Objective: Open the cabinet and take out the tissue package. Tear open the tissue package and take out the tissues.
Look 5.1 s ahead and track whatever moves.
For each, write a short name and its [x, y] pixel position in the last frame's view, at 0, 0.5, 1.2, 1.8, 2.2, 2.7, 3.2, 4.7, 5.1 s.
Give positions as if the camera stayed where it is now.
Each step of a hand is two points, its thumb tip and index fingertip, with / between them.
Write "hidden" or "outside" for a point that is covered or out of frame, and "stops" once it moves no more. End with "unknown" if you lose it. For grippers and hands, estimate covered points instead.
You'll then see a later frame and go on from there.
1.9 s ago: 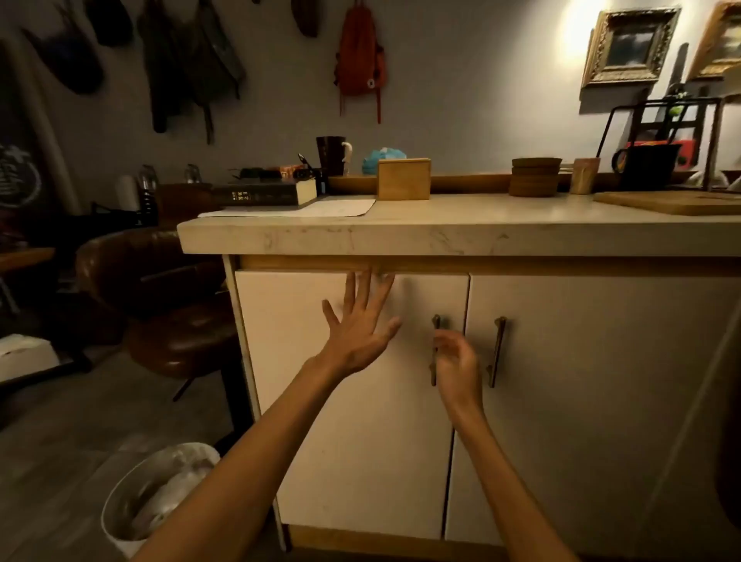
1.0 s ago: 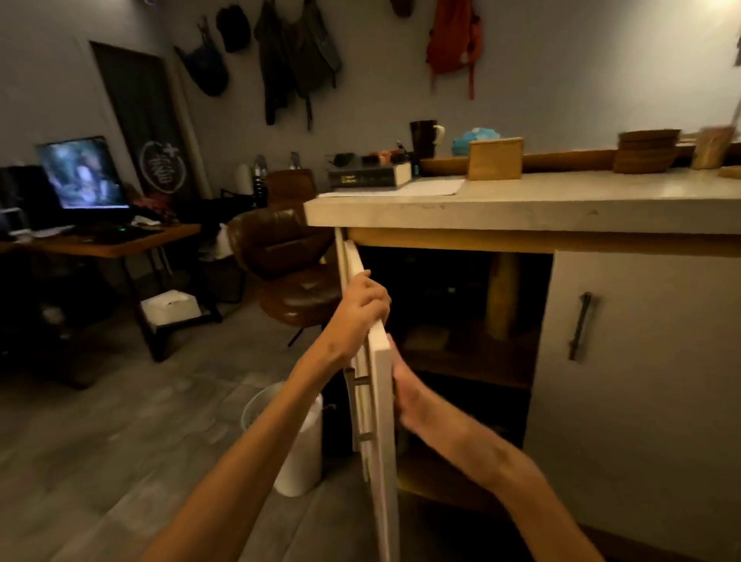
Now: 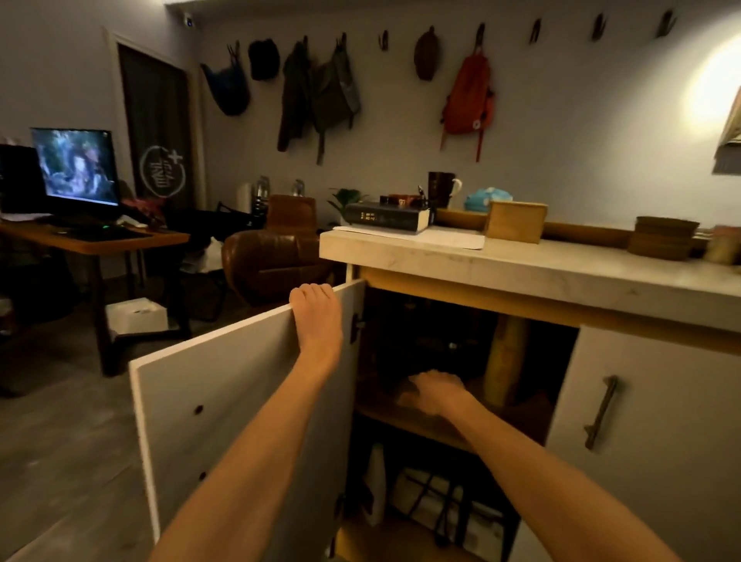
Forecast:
white cabinet door with metal handle: [261, 446] [240, 444] [265, 456] [363, 461] [449, 447] [435, 415] [451, 324] hidden hidden
clear plastic bag: [415, 392] [420, 398] [432, 478] [496, 455] outside outside [675, 401] [560, 75] [521, 74]
stack of white tissues: hidden hidden [431, 517] [461, 478] outside outside [622, 397] [554, 111] [516, 70]
left hand: [326, 323]/[316, 309] [332, 316]/[318, 299] [323, 318]/[318, 295] [379, 372]/[373, 385] [541, 411]/[483, 367] [533, 380]/[500, 339] [524, 319]/[529, 374] [532, 26]/[532, 32] [525, 47]/[547, 40]
right hand: [401, 397]/[414, 381] [391, 434]/[395, 398] [446, 454]/[437, 451] [518, 457]/[491, 423] [678, 533]/[655, 521] outside [735, 376]/[654, 344] [557, 96]/[549, 121] [526, 196]/[520, 215]

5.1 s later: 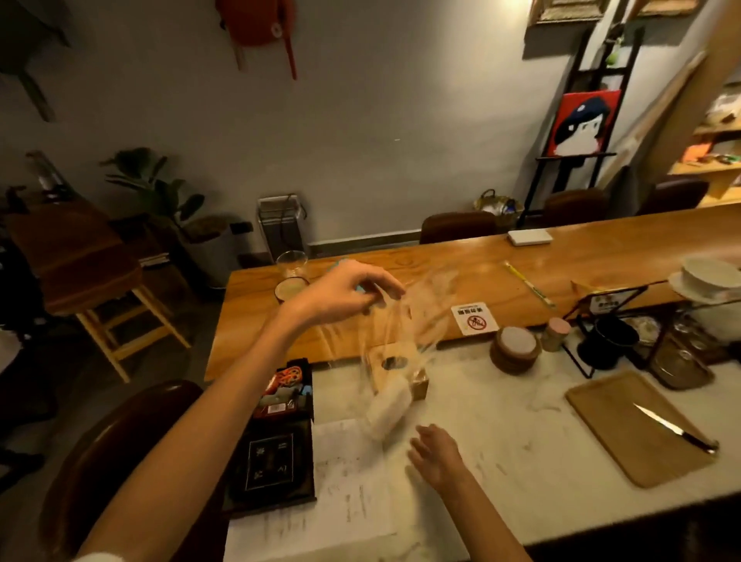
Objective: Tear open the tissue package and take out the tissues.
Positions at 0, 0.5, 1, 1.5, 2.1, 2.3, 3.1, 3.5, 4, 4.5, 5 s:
clear plastic bag: [384, 348] [392, 338] [441, 322] [456, 325] [446, 409] [441, 407] [415, 390] [414, 389] [411, 395] [446, 399] [446, 360]
stack of white tissues: [388, 408] [393, 387] [444, 367] [442, 369] [422, 453] [419, 453] [396, 442] [394, 442] [394, 439] [437, 445] [445, 395]
left hand: [376, 296]/[403, 290] [389, 277]/[401, 266] [398, 283]/[400, 283] [378, 289]/[392, 286] [369, 357]/[375, 344] [373, 345]/[375, 336] [365, 360]/[370, 347] [357, 360]/[366, 358] [356, 369]/[363, 351] [410, 358]/[428, 341] [432, 344]/[434, 339]
right hand: [416, 427]/[412, 427] [408, 278]/[405, 276] [468, 270]/[459, 267] [537, 268]/[522, 264] [491, 346]/[477, 320] [421, 324]/[411, 299] [364, 357]/[365, 344] [357, 348]/[365, 346] [389, 290]/[405, 310] [439, 339]/[430, 337] [490, 309]/[472, 305]

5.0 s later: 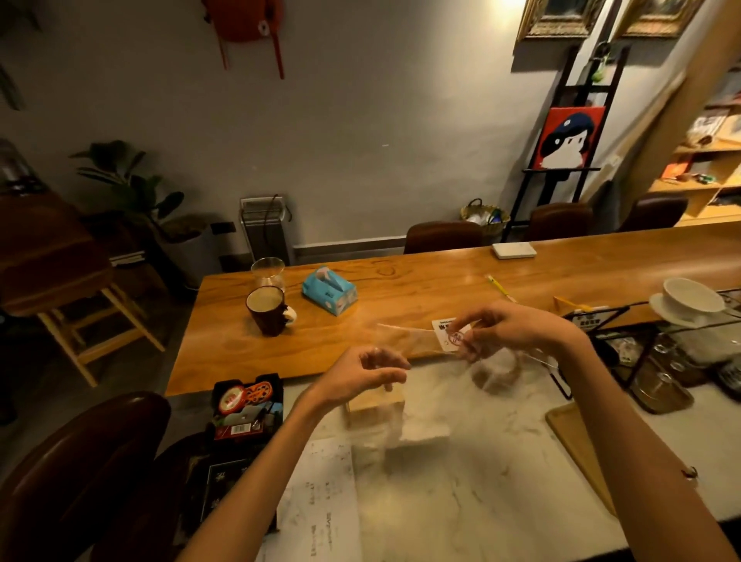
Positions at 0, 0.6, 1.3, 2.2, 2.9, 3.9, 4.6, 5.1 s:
clear plastic bag: [419, 388] [390, 397] [386, 394] [363, 386] [364, 384] [356, 390] [364, 388] [358, 379]
stack of white tissues: [417, 426] [409, 442] [400, 438] [394, 430] [398, 425] [386, 426] [392, 425] [399, 425]
left hand: [405, 371]/[408, 365] [360, 382]/[364, 378] [354, 375]/[364, 361] [354, 337]/[360, 319] [358, 350]/[364, 320] [389, 341]/[388, 323] [405, 334]/[400, 319] [394, 294]/[388, 278]
right hand: [468, 334]/[449, 328] [343, 370]/[343, 358] [345, 325]/[350, 315] [401, 350]/[406, 317] [400, 354]/[405, 322] [390, 363]/[397, 328] [387, 359]/[397, 323] [399, 362]/[404, 328]

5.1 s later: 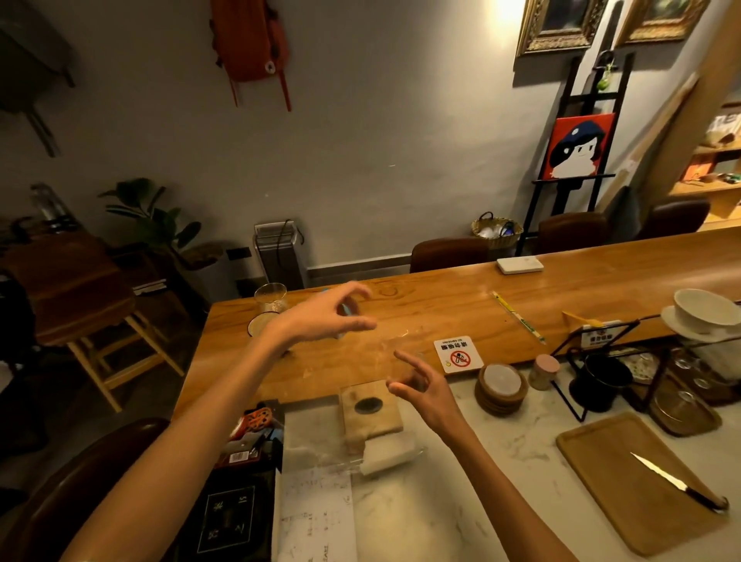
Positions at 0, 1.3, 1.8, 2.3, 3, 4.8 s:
clear plastic bag: [347, 406] [343, 419] [353, 414] [354, 433] [392, 471] [386, 481]
stack of white tissues: [389, 453] [375, 451] [381, 452] [374, 455] [370, 461] [381, 493]
left hand: [376, 320]/[373, 303] [360, 346]/[356, 355] [360, 345]/[356, 358] [366, 379]/[350, 379] [388, 426]/[364, 431] [383, 435]/[362, 439]
right hand: [389, 387]/[395, 352] [369, 390]/[356, 362] [380, 391]/[377, 349] [435, 501]/[399, 479] [422, 527]/[368, 496] [386, 493]/[385, 454]

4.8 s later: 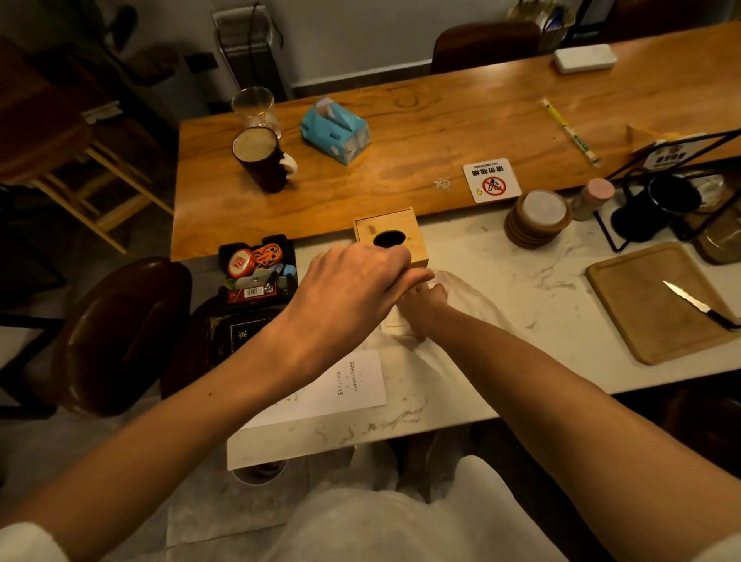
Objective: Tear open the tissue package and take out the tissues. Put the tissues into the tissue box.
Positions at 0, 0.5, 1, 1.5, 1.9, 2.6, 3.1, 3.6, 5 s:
clear plastic bag: [446, 319] [444, 315] [442, 312] [345, 286] [336, 279] [304, 296] [282, 304] [279, 316] [279, 316]
stack of white tissues: [405, 321] [421, 313] [448, 298] [509, 266] [564, 216] [494, 312] stops
wooden tissue box: [390, 241] [390, 241] [390, 241] [390, 241] [390, 241] [390, 241] [390, 241] [390, 241] [428, 360]
wooden sliding lid with oval hole: [389, 239] [389, 239] [389, 239] [389, 239] [389, 239] [389, 239] [389, 239] [389, 239] [427, 360]

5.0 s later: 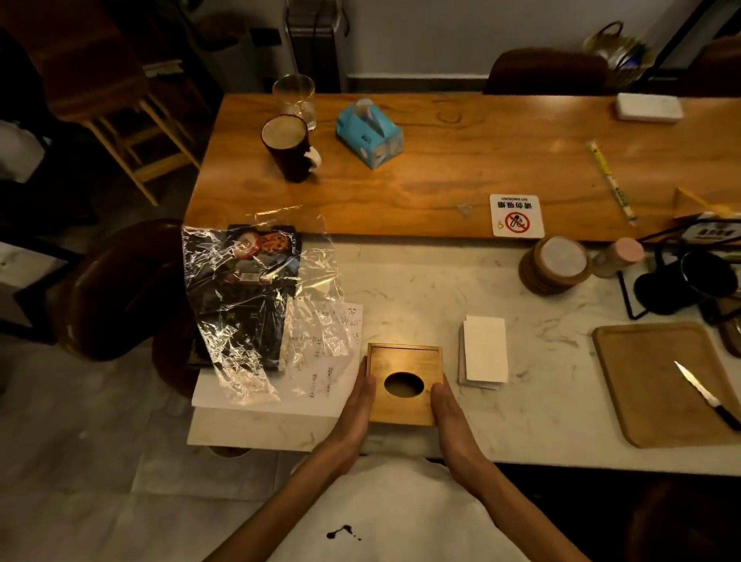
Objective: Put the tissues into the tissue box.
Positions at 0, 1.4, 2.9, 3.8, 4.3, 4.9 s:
stack of white tissues: [483, 351] [483, 351] [532, 378] [541, 383] [521, 378] [548, 375]
wooden sliding lid with oval hole: [404, 385] [409, 331] [406, 330] stops
left hand: [374, 370]/[372, 359] [402, 370]/[406, 353] [508, 405]/[509, 359] [533, 405]/[512, 359] [502, 398]/[504, 352] [374, 349]/[366, 326]
right hand: [435, 379]/[431, 365] [461, 281]/[457, 264] [542, 393]/[560, 349] [538, 405]/[565, 360] [520, 393]/[517, 336] [556, 376]/[537, 363]

